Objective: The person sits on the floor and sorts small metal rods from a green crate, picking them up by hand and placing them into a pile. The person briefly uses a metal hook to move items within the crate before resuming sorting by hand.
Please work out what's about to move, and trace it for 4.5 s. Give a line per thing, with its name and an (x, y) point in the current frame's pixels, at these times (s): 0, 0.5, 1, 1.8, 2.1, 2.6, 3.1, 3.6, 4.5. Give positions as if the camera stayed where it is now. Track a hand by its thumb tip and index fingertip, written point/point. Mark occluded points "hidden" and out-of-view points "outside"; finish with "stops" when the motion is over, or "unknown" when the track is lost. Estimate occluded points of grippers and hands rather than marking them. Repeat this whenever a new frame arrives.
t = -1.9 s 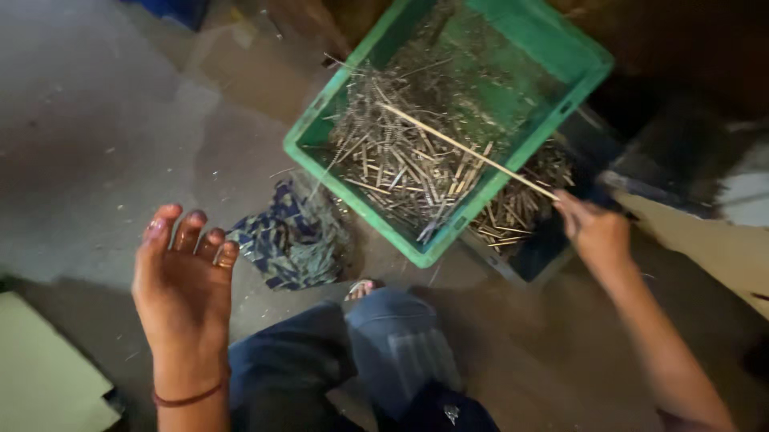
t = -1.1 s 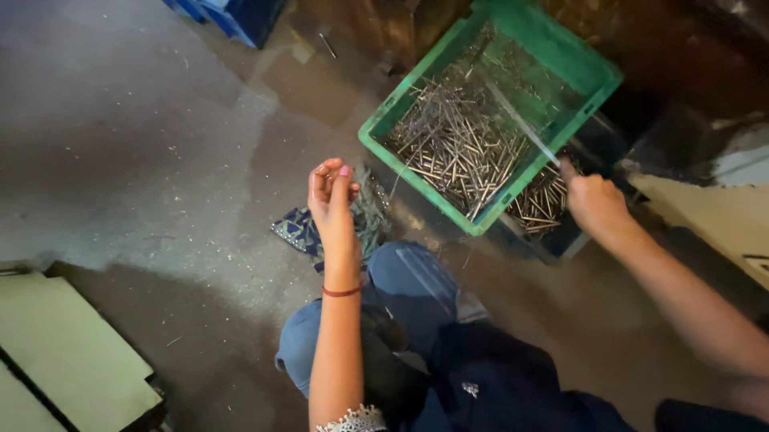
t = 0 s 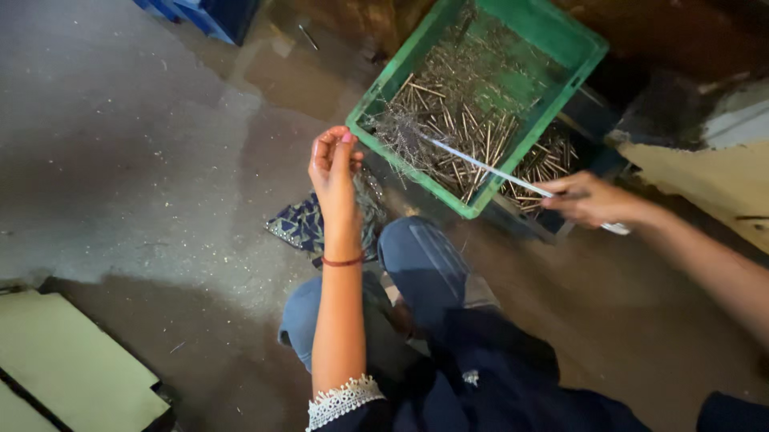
long metal hook: (519, 181) (537, 211) (547, 195) (553, 200) (572, 186) (598, 168) (596, 145) (590, 124) (532, 170)
tangled clump of metal shavings: (402, 132) (406, 127) (416, 120) (429, 96) (437, 75) (474, 69) (519, 60) (512, 70) (512, 70)
left hand: (347, 139)/(345, 132) (348, 140)/(348, 136) (328, 138)/(328, 134) (333, 139)/(333, 136) (331, 139)/(331, 136) (331, 139)/(330, 136) (331, 137)/(331, 134) (338, 138)/(339, 132) (322, 142)/(321, 135)
right hand: (546, 205)/(527, 187) (581, 245)/(558, 226) (585, 235)/(567, 214) (597, 246)/(580, 219) (633, 264)/(614, 228) (643, 244)/(634, 213) (625, 200)/(617, 164) (615, 196)/(612, 155) (620, 203)/(573, 174)

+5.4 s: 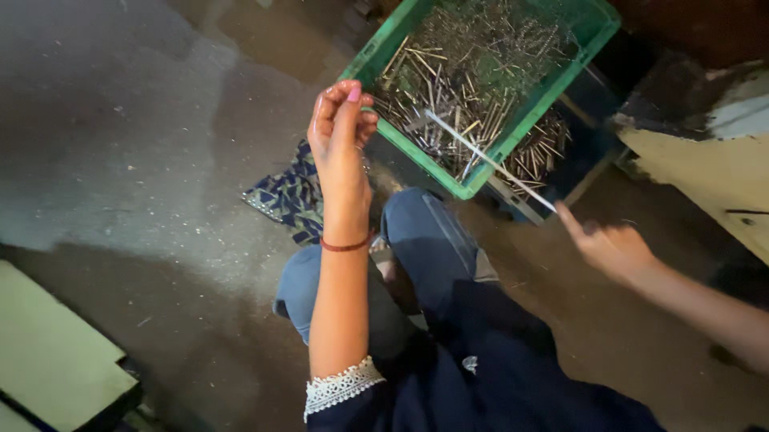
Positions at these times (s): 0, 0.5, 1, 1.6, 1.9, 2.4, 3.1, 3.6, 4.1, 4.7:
long metal hook: (524, 187) (534, 190) (557, 153) (570, 146) (602, 144) (583, 157) (514, 148) (526, 182) (486, 136) (504, 205)
left hand: (351, 93)/(354, 88) (361, 91)/(362, 87) (374, 82)/(376, 79) (417, 63)/(414, 60) (433, 106)/(420, 99) (374, 151)/(374, 145) (386, 141)/(388, 136) (382, 146)/(385, 140) (387, 143)/(389, 138) (385, 140)/(387, 136)
right hand: (597, 241)/(565, 203) (600, 238)/(563, 198) (625, 212)/(610, 185) (650, 192)/(625, 153) (687, 178)/(679, 168) (642, 185)/(638, 174) (544, 195)/(547, 184) (557, 241)/(557, 225) (508, 173)/(514, 145) (540, 268)/(535, 241)

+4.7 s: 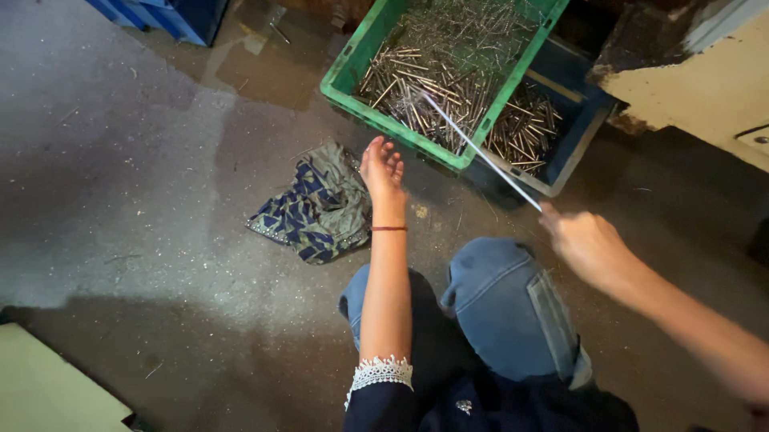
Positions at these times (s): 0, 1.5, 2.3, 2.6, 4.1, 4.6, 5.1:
long metal hook: (505, 175) (534, 184) (519, 164) (586, 112) (351, 172) stops
bunch of small metal rods: hidden hidden hidden hidden hidden (445, 80) (401, 117)
left hand: (375, 130)/(377, 129) (361, 133)/(365, 129) (362, 134)/(366, 129) (360, 133)/(365, 129) (350, 115)/(344, 112) (392, 106)/(391, 96) (396, 105)/(401, 98)
right hand: (556, 231)/(544, 206) (586, 218)/(570, 215) (601, 203)/(566, 179) (649, 161)/(633, 130) (434, 94)/(418, 92) (439, 88)/(450, 84) (432, 108)/(426, 105)

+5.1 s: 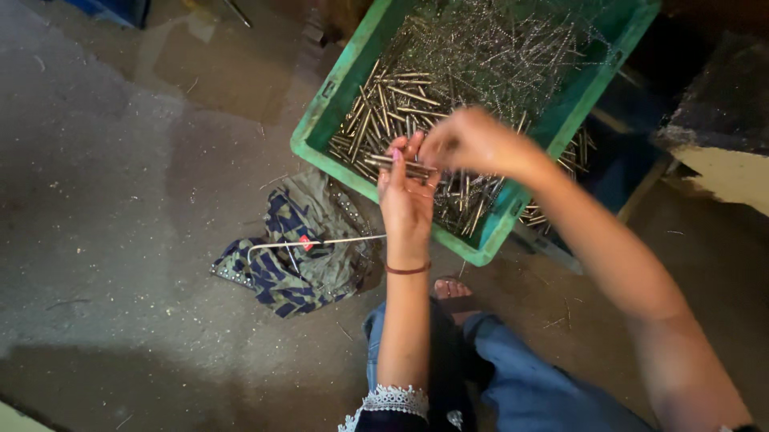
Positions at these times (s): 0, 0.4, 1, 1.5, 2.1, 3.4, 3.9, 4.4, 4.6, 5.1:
bunch of small metal rods: (400, 164) (379, 166) (388, 169) (372, 186) (372, 189) (361, 189) (369, 191) (373, 191) stops
left hand: (393, 149)/(401, 138) (372, 152)/(373, 130) (372, 159)/(384, 143) (334, 170)/(367, 165) (347, 167)/(360, 167) (345, 162)/(351, 157) (357, 169)/(362, 161) (367, 167)/(374, 156) stops
right hand: (440, 152)/(432, 146) (467, 92)/(467, 92) (408, 132)/(399, 114) (422, 111)/(428, 110) (444, 121)/(450, 120) (394, 130)/(423, 121) (414, 106)/(417, 94) (421, 121)/(433, 112) (419, 114)/(420, 108) (453, 122)/(465, 104)

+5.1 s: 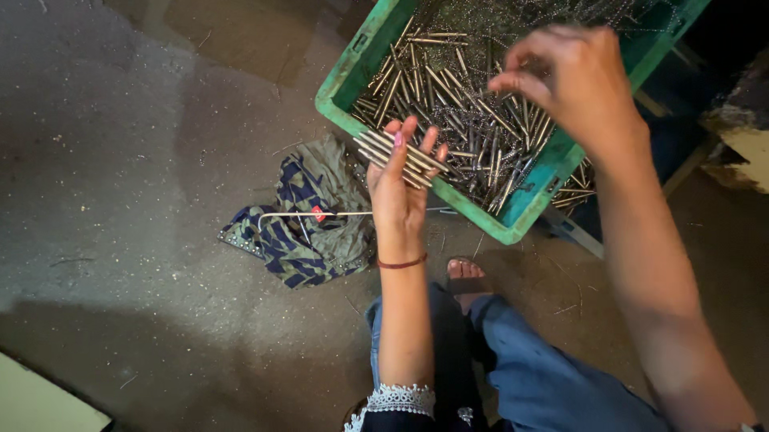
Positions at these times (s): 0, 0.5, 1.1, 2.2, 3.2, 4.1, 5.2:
bunch of small metal rods: (399, 158) (378, 163) (394, 164) (444, 221) (442, 218) (575, 200) hidden
left hand: (395, 139)/(398, 127) (382, 144)/(380, 133) (398, 143)/(395, 131) (496, 242)/(475, 216) (493, 247)/(472, 211) (607, 230)/(569, 193) (408, 143)/(432, 133)
right hand: (493, 87)/(508, 68) (438, 89)/(473, 92) (459, 60)/(464, 61) (645, 190)/(530, 210) (633, 201)/(526, 231) outside (460, 161)/(466, 143)

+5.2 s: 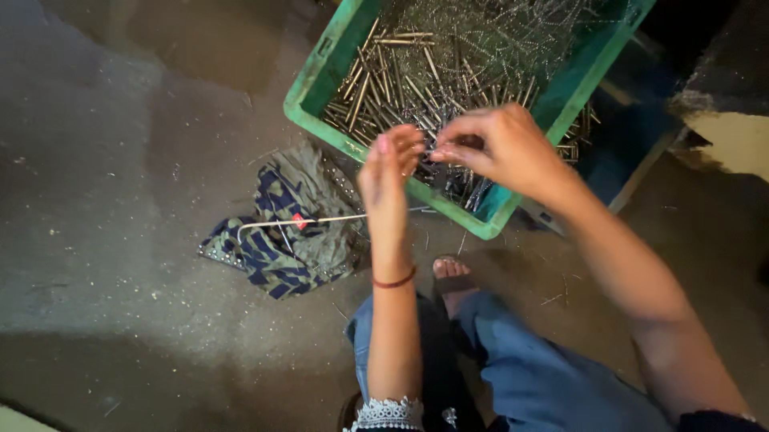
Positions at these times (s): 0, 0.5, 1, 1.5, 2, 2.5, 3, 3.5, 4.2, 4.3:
bunch of small metal rods: (423, 151) (380, 182) (351, 165) (362, 179) (355, 173) (326, 188) (342, 183) (331, 184) (342, 180) (334, 181)
left hand: (380, 144)/(405, 134) (347, 143)/(376, 158) (330, 148)/(351, 149) (337, 152)/(364, 155) (347, 154)/(359, 147) (323, 169)/(334, 162) (338, 162)/(347, 152) (335, 163)/(334, 161) (334, 157)/(344, 154) (325, 161)/(336, 154)
right hand: (434, 159)/(439, 141) (442, 156)/(456, 148) (418, 156)/(427, 142) (398, 122)/(401, 113) (407, 149)/(420, 143) (360, 103)/(356, 99) (372, 82)/(369, 65) (363, 84)/(383, 84) (357, 94)/(357, 84) (358, 92)/(348, 80)

